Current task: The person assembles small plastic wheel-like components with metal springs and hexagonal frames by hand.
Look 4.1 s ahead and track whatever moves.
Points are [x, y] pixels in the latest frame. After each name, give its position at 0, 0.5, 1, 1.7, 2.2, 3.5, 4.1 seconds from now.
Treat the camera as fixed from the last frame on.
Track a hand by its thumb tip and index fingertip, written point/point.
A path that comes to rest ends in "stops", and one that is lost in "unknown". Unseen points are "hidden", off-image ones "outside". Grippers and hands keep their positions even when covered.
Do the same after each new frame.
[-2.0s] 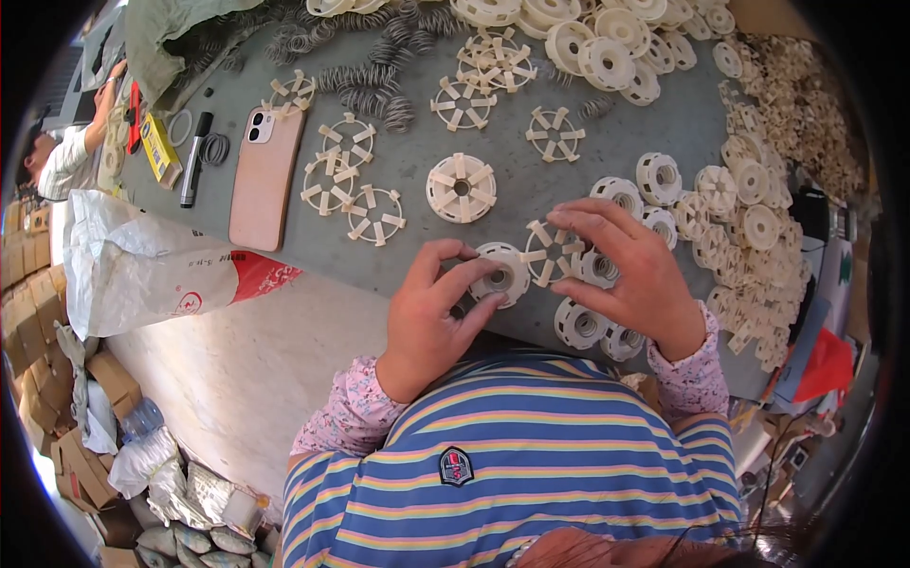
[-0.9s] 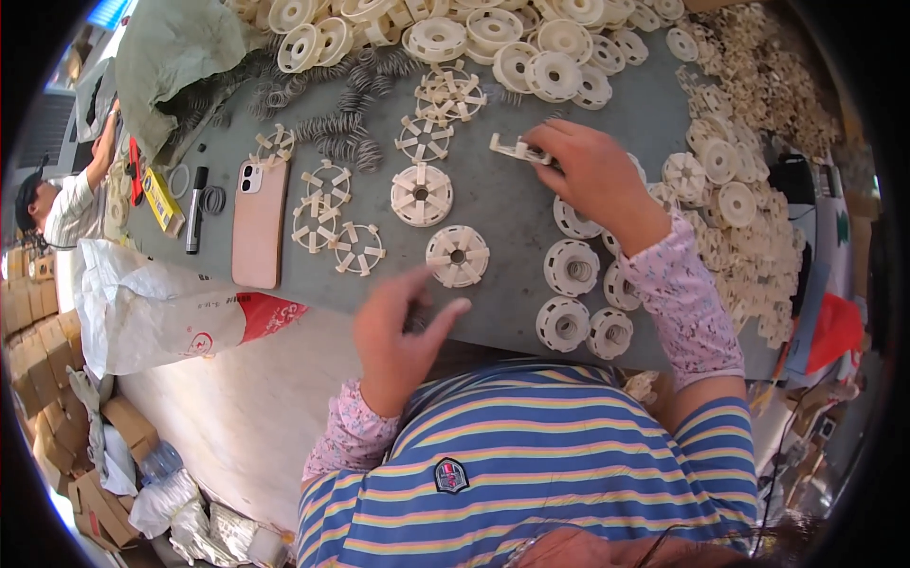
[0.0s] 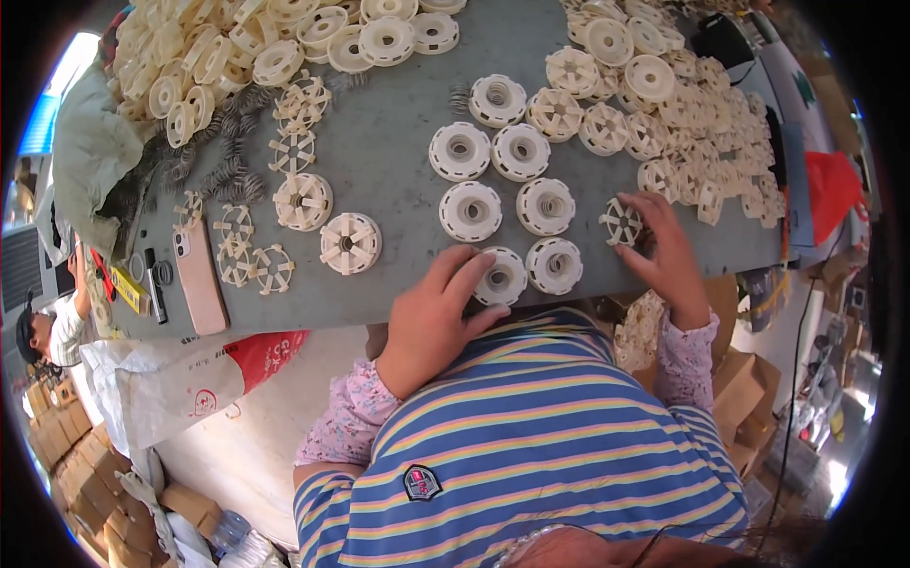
white plastic wheel: [499, 275] [463, 277] [458, 279] [455, 272] [395, 200] stops
white plastic wheel: [553, 266] [553, 266] [553, 266] [553, 266] [553, 266] [547, 271] [532, 270]
hexagonal plastic frame: [620, 223] [557, 260] [457, 278] [454, 272] [396, 198] stops
hexagonal plastic frame: [291, 149] [291, 149] [291, 149] [291, 149] [291, 149] [626, 250] [599, 254]
left hand: [496, 315]/[487, 256] [457, 310]/[437, 261] [455, 302]/[434, 258] [465, 307]/[435, 253] [414, 248]/[375, 210] [535, 312]/[547, 249] [520, 296]/[530, 265]
right hand: [623, 252]/[623, 197] [573, 287]/[565, 222] [487, 310]/[461, 258] [490, 307]/[460, 258] [385, 124]/[365, 104] [622, 279]/[632, 226] [599, 288]/[606, 230]

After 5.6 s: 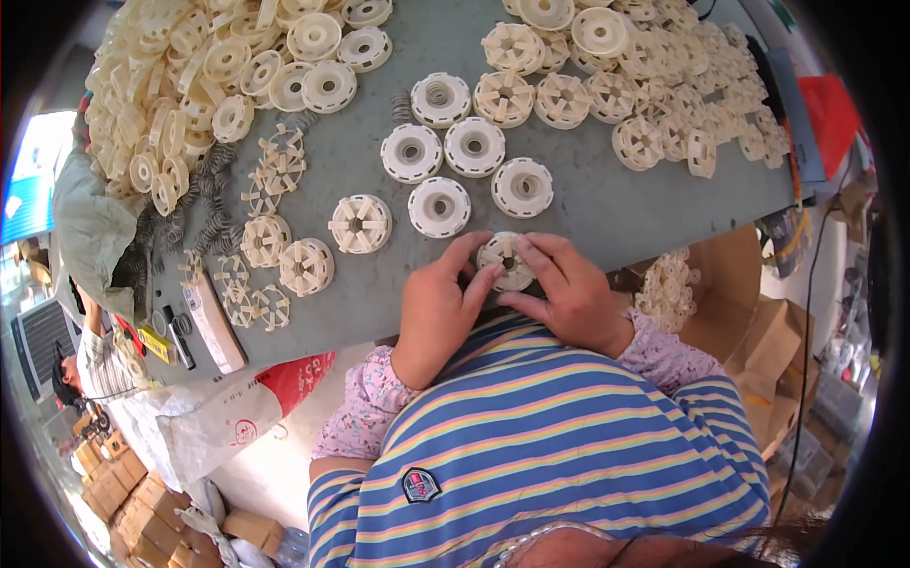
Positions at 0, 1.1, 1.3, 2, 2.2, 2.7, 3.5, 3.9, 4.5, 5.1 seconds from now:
white plastic wheel: [508, 260] hidden hidden [610, 162] [610, 162] [610, 162] hidden hidden hidden hidden
white plastic wheel: [522, 187] [522, 187] [522, 187] [522, 187] [522, 187] [514, 216] [479, 251] stops
white plastic wheel: [439, 207] [439, 207] [439, 207] [439, 207] [408, 184] [394, 187] stops
hexagonal plastic frame: hidden hidden hidden hidden hidden [559, 185] [537, 156] [535, 153] [543, 133] [557, 222]
left hand: [497, 272]/[486, 241] [461, 263]/[462, 245] [469, 260]/[469, 242] [493, 248]/[491, 219] [437, 220]/[445, 183] [522, 241]/[515, 182] [489, 287]/[475, 222] [482, 288]/[469, 226] [484, 288]/[474, 226] [484, 284]/[474, 232]
right hand: [509, 301]/[521, 241] [417, 157]/[394, 138] [336, 164]/[298, 154] [503, 14]/[491, 10] [604, 161]/[588, 133] [575, 202]/[572, 185] [573, 199]/[574, 139] [578, 167]/[556, 129] [544, 168]/[543, 102] [564, 256]/[558, 200]

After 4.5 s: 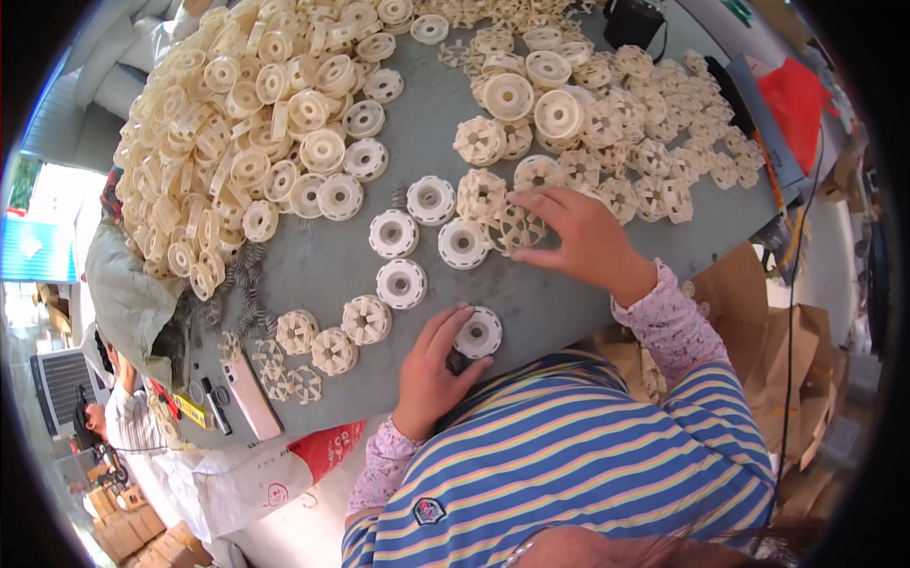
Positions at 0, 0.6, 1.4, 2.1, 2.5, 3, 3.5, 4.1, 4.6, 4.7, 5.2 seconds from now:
white plastic wheel: [462, 243] [462, 243] [462, 243] [462, 243] [462, 243] [462, 243] [462, 243] [465, 244] [470, 274] stops
hexagonal plastic frame: [515, 227] [539, 299] [529, 307] [475, 336] [490, 340] stops
hexagonal plastic frame: hidden [505, 241] [505, 241] [505, 241] [515, 234] [379, 339] [235, 372] stops
hexagonal plastic frame: hidden hidden hidden hidden hidden hidden [505, 185] [541, 269] [490, 262] [478, 271] [471, 276]
left hand: [485, 362]/[470, 312] [484, 359]/[469, 317] [474, 358]/[458, 324] [471, 350]/[458, 322] [413, 321]/[450, 307] [379, 345]/[386, 332] [250, 391]/[249, 379] [489, 276]/[453, 228] [468, 302]/[450, 261] [458, 295]/[446, 261] [466, 294]/[452, 262]
right hand: [522, 255]/[512, 199] [551, 325]/[540, 279] [544, 334]/[530, 283] [508, 362]/[470, 327] [522, 264]/[521, 238] [490, 248]/[472, 208] [499, 214]/[486, 156] [559, 292]/[543, 244] [514, 285]/[483, 237] [508, 291]/[474, 246] [502, 297]/[461, 261]

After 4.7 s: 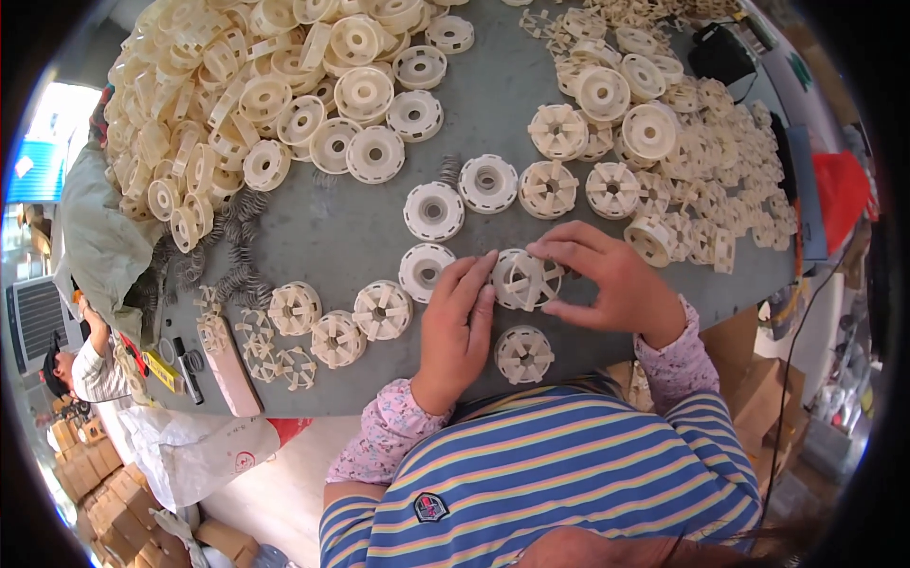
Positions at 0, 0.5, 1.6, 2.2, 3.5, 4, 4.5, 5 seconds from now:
white plastic wheel: [518, 278] [517, 279] [554, 273] stops
hexagonal plastic frame: [532, 278] [517, 279] [556, 276] stops
hexagonal plastic frame: hidden hidden hidden hidden [372, 101] [496, 169] [557, 185] [577, 177]
metal coil spring: [449, 169] [449, 169] [469, 152] hidden hidden hidden hidden hidden
left hand: [497, 296]/[490, 254] [503, 295]/[496, 256] [452, 269]/[488, 259] [459, 289]/[489, 297] [464, 296]/[487, 292] [484, 304]/[495, 291] [523, 364]/[497, 304] [528, 338]/[506, 268]
right hand: [555, 306]/[533, 249] [544, 308]/[511, 261] [474, 168]/[462, 156] [530, 82]/[512, 64] [427, 102]/[414, 93] [514, 184]/[503, 163] [589, 191]/[584, 165] [619, 180]/[611, 157]

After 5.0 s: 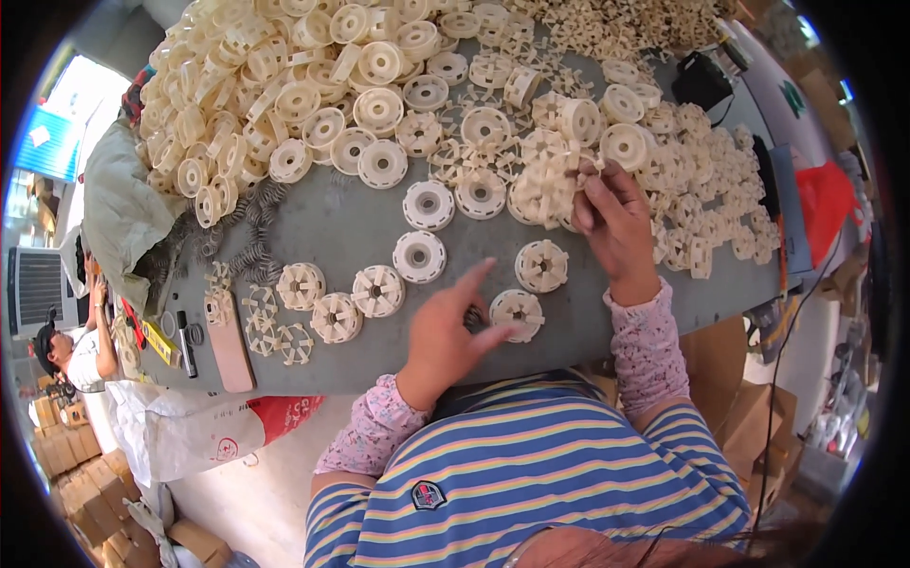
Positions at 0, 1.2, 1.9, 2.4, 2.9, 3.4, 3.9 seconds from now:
hexagonal plastic frame: [555, 182] [471, 205] [476, 238] [489, 244] [478, 237] [494, 243] [480, 246]
left hand: [511, 329]/[492, 261] [446, 231]/[434, 212] [453, 249]/[454, 209] [494, 288]/[469, 202] [487, 269]/[465, 210] [487, 283]/[474, 238] [463, 253]/[467, 251]
right hand: [591, 184]/[585, 165] [489, 224]/[499, 223] [494, 251]/[479, 202] [501, 215]/[483, 241] [495, 280]/[476, 204] [496, 285]/[486, 215] [482, 300]/[468, 207]

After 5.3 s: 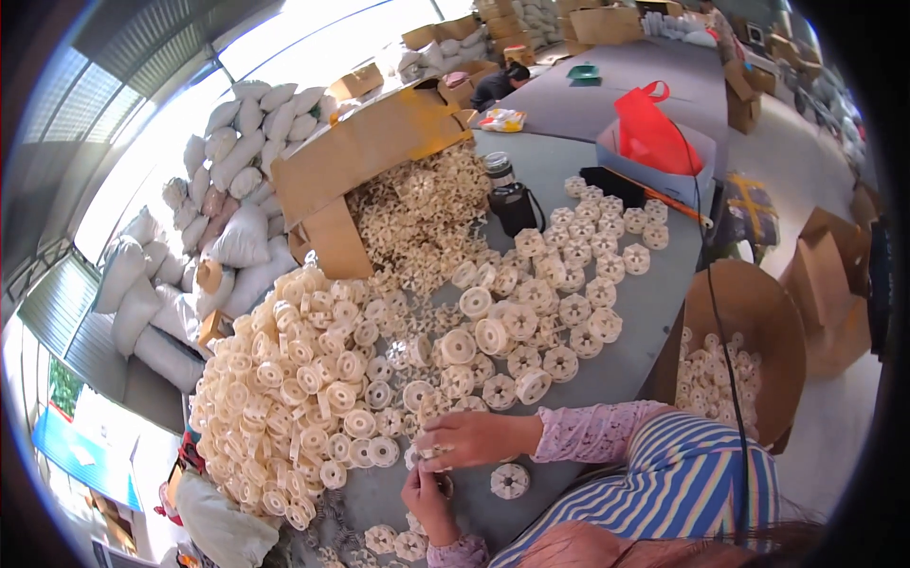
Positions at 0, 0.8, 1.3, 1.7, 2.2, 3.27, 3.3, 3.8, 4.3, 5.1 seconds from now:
white plastic wheel: [439, 485] [439, 485] [439, 485] [439, 485] [439, 485] [490, 499] [494, 501] [505, 506] [503, 504] [541, 409]
hexagonal plastic frame: [429, 452] [470, 431] [493, 461] [513, 450] [515, 421] [549, 477] [550, 476] [541, 477] [503, 503] [540, 408]
hexagonal plastic frame: hidden hidden hidden [509, 471] [476, 477] [389, 485] stops
left hand: [424, 462]/[436, 459] [466, 473]/[442, 460] [492, 483]/[474, 476] [509, 492]/[506, 481] [461, 499]/[460, 488] [499, 517]/[465, 494] [506, 520]/[472, 496] [523, 526]/[485, 496] [511, 521]/[484, 502] [445, 459]/[412, 455]
right hand: [447, 466]/[424, 464] [463, 435]/[457, 427] [484, 449]/[483, 457] [502, 466]/[500, 445] [508, 435]/[506, 420] [566, 490]/[551, 462] [567, 486]/[554, 457] [556, 488]/[525, 468] [525, 515]/[498, 490] [556, 453]/[541, 435]

